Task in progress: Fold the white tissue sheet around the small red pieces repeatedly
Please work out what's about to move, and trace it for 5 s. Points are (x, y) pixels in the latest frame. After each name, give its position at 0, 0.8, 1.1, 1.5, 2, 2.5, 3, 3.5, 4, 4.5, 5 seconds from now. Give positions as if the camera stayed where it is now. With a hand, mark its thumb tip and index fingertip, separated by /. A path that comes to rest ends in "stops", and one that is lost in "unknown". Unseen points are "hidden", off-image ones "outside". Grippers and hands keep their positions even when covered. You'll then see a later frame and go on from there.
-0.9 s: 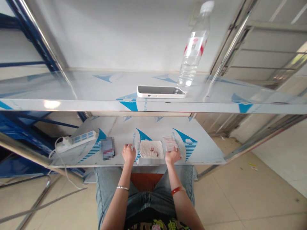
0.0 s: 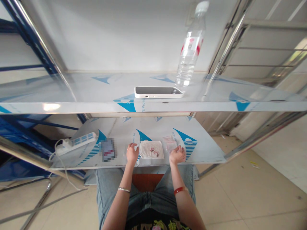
small clear zip bag: (175, 148) (147, 145) (146, 145) (146, 146) (146, 146) (147, 145) (147, 145) (148, 147) (147, 147) stops
left hand: (137, 147)/(137, 145) (146, 142)/(147, 142) (145, 143)/(147, 142) (147, 144)/(148, 143) (147, 144)/(149, 143) (149, 146)/(150, 142) (148, 145)/(150, 141) (149, 146)/(151, 143) (147, 146)/(149, 145) (146, 145)/(148, 146) (147, 146)/(148, 147)
right hand: (178, 148)/(178, 145) (151, 141)/(151, 146) (150, 141)/(147, 143) (148, 142)/(147, 143) (148, 143)/(147, 145) (149, 141)/(148, 145) (149, 142)/(147, 143) (150, 144)/(147, 145) (149, 145)/(147, 146) (148, 146)/(146, 148) (149, 146)/(148, 149)

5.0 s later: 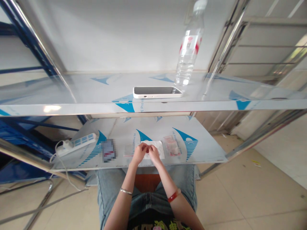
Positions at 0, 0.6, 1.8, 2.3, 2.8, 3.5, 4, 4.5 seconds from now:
left hand: (147, 147)/(149, 147) (142, 145)/(144, 146) (144, 148)/(144, 141) (146, 151)/(150, 142) (145, 149)/(149, 146) (143, 146)/(147, 145) (144, 147)/(146, 143) (144, 153)/(146, 148)
right hand: (149, 146)/(148, 150) (146, 149)/(145, 152) (146, 149)/(145, 152) (148, 144)/(145, 145) (151, 143)/(148, 145) (143, 148)/(145, 146) (140, 152)/(143, 145) (148, 147)/(152, 143)

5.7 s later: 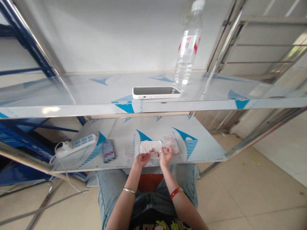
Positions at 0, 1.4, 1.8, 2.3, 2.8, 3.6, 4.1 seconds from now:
small clear zip bag: (166, 149) (138, 147) (136, 144) (145, 144) (147, 143) (146, 151) (146, 152)
left hand: (146, 155)/(147, 152) (137, 143)/(138, 141) (135, 142)/(136, 142) (142, 144)/(142, 146) (147, 149)/(146, 151) stops
right hand: (163, 147)/(167, 146) (145, 149)/(144, 148) (149, 148)/(147, 147) (152, 147)/(151, 147) (154, 147)/(154, 147) (151, 148)/(149, 151) (149, 148)/(148, 152)

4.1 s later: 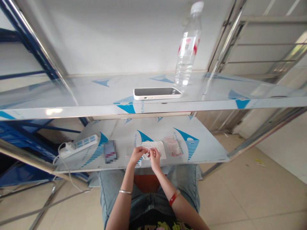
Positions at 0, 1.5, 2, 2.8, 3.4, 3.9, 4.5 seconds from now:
small clear zip bag: (148, 152) (147, 154) (146, 154) (142, 155) (128, 153) stops
left hand: (148, 149)/(148, 152) (148, 149)/(147, 155) (147, 148)/(145, 155) (141, 151)/(143, 152) (128, 153)/(127, 148) (125, 156)/(125, 151) (124, 156)/(123, 152)
right hand: (151, 149)/(150, 152) (149, 150)/(151, 157) (148, 150)/(150, 156) (145, 152)/(146, 154) (138, 159)/(137, 151) (132, 167)/(131, 158) (132, 166)/(131, 157)

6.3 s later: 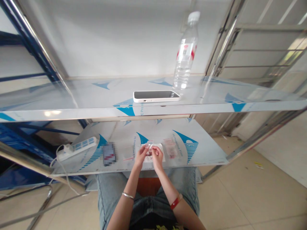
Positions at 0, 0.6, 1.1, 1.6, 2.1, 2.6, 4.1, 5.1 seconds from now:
right hand: (153, 148)/(152, 148) (152, 147)/(149, 151) stops

